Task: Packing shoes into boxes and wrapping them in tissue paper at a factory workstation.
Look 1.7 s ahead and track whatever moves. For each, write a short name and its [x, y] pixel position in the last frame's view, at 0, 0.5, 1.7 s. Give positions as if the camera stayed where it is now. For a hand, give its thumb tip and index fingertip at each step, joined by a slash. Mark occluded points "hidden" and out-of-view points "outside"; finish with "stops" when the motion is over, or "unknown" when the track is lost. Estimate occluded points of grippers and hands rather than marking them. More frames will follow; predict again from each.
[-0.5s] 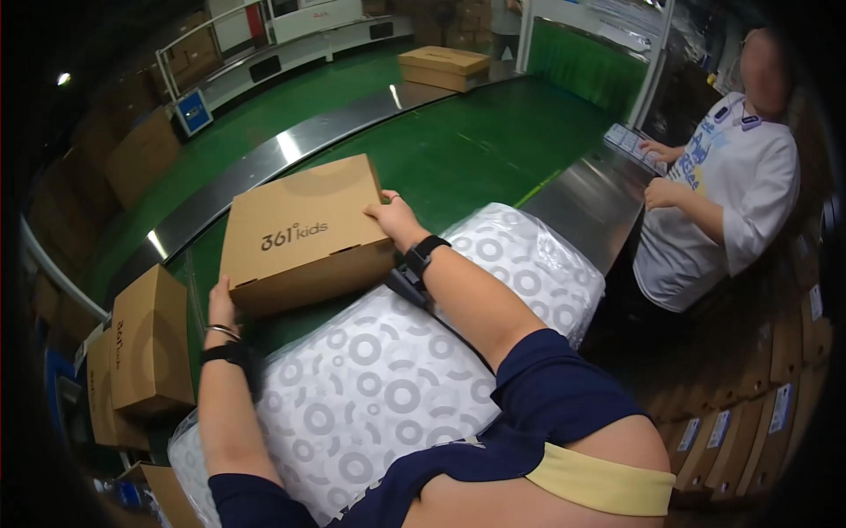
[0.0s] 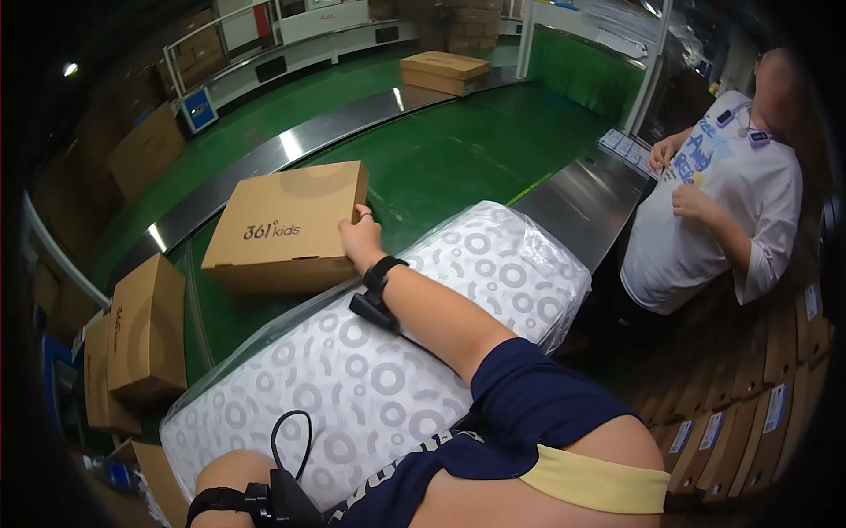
closed brown 361 kids shoebox: [288, 228] [250, 242] [250, 242]
right hand: [339, 220]/[357, 205] [260, 287]/[262, 274] [131, 137]/[137, 132]

